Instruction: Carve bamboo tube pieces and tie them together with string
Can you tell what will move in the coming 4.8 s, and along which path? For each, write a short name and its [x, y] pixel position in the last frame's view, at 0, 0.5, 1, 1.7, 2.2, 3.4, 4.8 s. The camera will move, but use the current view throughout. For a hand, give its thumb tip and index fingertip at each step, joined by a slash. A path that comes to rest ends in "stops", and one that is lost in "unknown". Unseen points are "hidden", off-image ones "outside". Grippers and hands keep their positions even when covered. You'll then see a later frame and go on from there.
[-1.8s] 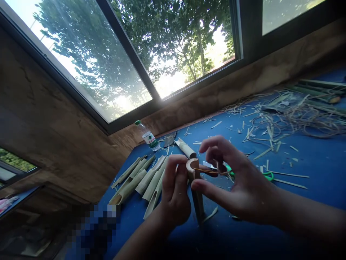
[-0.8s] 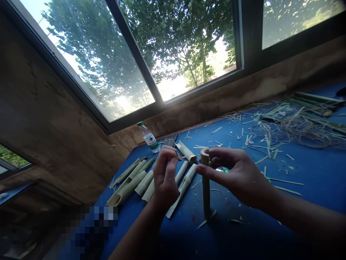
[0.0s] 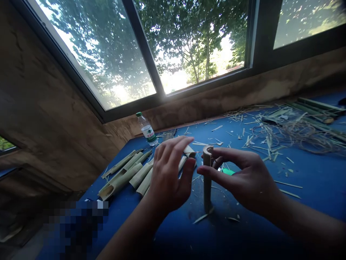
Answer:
slant-cut bamboo tube: [208, 182] [215, 179] [212, 184] [213, 184] [211, 185] [225, 167] [208, 171]
piece of twine: [199, 157] [200, 146] [200, 151] [195, 146] [176, 133] hidden [191, 144]
left hand: [189, 159]/[196, 143] [185, 157]/[192, 156] [195, 158]/[200, 156] [180, 144]/[188, 149] [176, 141]/[181, 148] [209, 170]/[213, 171] [173, 141]/[172, 157]
right hand: [197, 170]/[199, 161] [205, 158]/[207, 155] [201, 162]/[200, 156] [209, 149]/[203, 154] [206, 150]/[205, 155] [220, 135]/[219, 141] [244, 113]/[254, 132]

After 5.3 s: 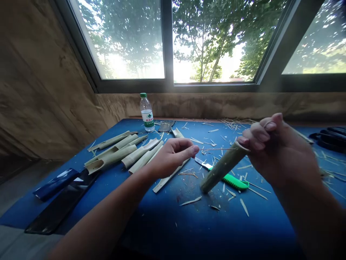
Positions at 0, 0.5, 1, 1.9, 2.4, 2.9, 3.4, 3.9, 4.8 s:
slant-cut bamboo tube: [223, 166] [211, 156] [231, 232] [226, 240] outside hidden outside outside hidden
piece of twine: [216, 149] [212, 146] outside [269, 255] outside hidden hidden hidden hidden
left hand: [203, 148]/[196, 158] [204, 162]/[196, 167] outside [220, 254]/[237, 247] outside unknown
right hand: [278, 111]/[276, 131] [258, 81]/[267, 117] outside outside outside unknown

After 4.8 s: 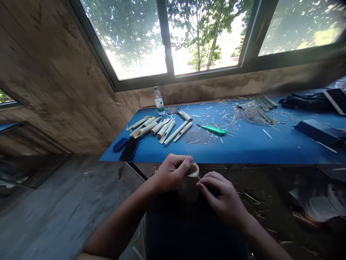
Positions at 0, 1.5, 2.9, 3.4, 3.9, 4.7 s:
slant-cut bamboo tube: [191, 170] [153, 151] [136, 162] [129, 156] [118, 162] [111, 165]
piece of twine: [198, 179] [162, 152] [146, 157] [144, 158] hidden hidden
left hand: [194, 157]/[186, 175] [152, 146]/[155, 152] [145, 160]/[141, 167] [139, 153]/[132, 160] [127, 157]/[122, 166] [129, 155]/[123, 160]
right hand: [200, 185]/[198, 188] [184, 133]/[185, 131] [170, 132]/[172, 128] [150, 128]/[147, 123] [142, 126]/[144, 123] [141, 125]/[142, 119]

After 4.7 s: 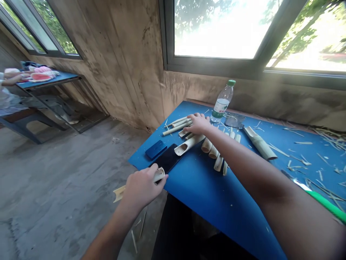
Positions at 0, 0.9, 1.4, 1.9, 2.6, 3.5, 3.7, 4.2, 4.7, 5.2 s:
slant-cut bamboo tube: [142, 183] [158, 196] outside hidden outside [171, 199] [169, 205] outside hidden outside
piece of twine: hidden [178, 203] hidden hidden outside [189, 202] [190, 208] outside hidden hidden
wide bamboo tube: [189, 144] [189, 144] [189, 144] [189, 144] [189, 144] [190, 145] [195, 139] outside hidden hidden
long thin bamboo tube: [178, 128] [290, 168] outside outside hidden hidden hidden hidden hidden hidden
left hand: [165, 175]/[156, 180] [177, 195]/[165, 202] outside unknown
right hand: [186, 128]/[188, 119] [306, 176]/[306, 168] outside unknown

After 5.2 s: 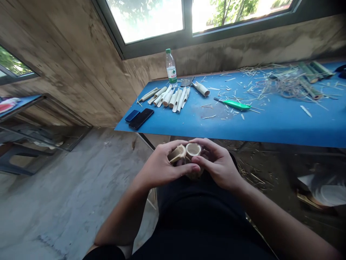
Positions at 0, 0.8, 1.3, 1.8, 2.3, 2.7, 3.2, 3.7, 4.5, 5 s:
slant-cut bamboo tube: [177, 155] [157, 152] [169, 176] [190, 158] [190, 163] [188, 164] [176, 146] [159, 139] [202, 175] [197, 170]
piece of twine: hidden [186, 150] [195, 160] [212, 155] [210, 158] [208, 159] [201, 141] [192, 158] [216, 171] [213, 173]
wide bamboo tube: [194, 154] [214, 173] [211, 175] [215, 169] [231, 166] [232, 165] [202, 168] [221, 175] [242, 181] [242, 178]
left hand: [199, 170]/[195, 149] [178, 145]/[182, 151] [192, 193]/[195, 173] [204, 161]/[211, 153] [205, 161]/[209, 160] [203, 161]/[205, 162] [199, 143]/[198, 145] [191, 144]/[177, 128] [217, 176]/[222, 172] [218, 178]/[219, 159]
right hand: [192, 157]/[190, 144] [199, 163]/[194, 155] [206, 150]/[197, 157] [196, 164]/[202, 177] [208, 164]/[209, 152] [213, 157]/[213, 162] [186, 168]/[185, 165] [203, 170]/[202, 174] [217, 176]/[220, 179] [222, 170]/[222, 177]

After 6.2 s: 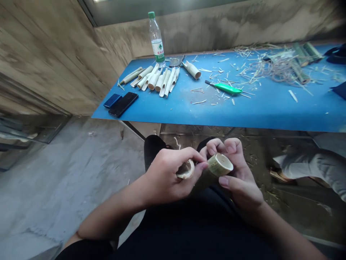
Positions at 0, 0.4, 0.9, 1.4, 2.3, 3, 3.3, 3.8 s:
slant-cut bamboo tube: [185, 170] [185, 169] [169, 158] [178, 158] [190, 164] [191, 167] [190, 167] [169, 132]
piece of twine: [178, 144] [177, 143] [193, 156] [171, 136] [177, 133] [176, 133] [175, 134] [165, 114]
wide bamboo tube: [214, 170] [213, 168] [206, 163] [206, 173] [207, 169] [211, 160] [212, 157] [217, 124]
left hand: [204, 171]/[204, 169] [203, 168]/[204, 166] [190, 156]/[190, 158] [199, 156]/[196, 157] [208, 156]/[204, 157] [206, 158]/[206, 156] [207, 158]/[206, 156] [184, 131]/[183, 130]
right hand: [220, 179]/[231, 157] [214, 176]/[228, 156] [195, 175]/[220, 153] [223, 148]/[224, 140] [223, 152]/[223, 141] [221, 155]/[229, 145] [219, 157]/[230, 147] [226, 98]/[233, 96]

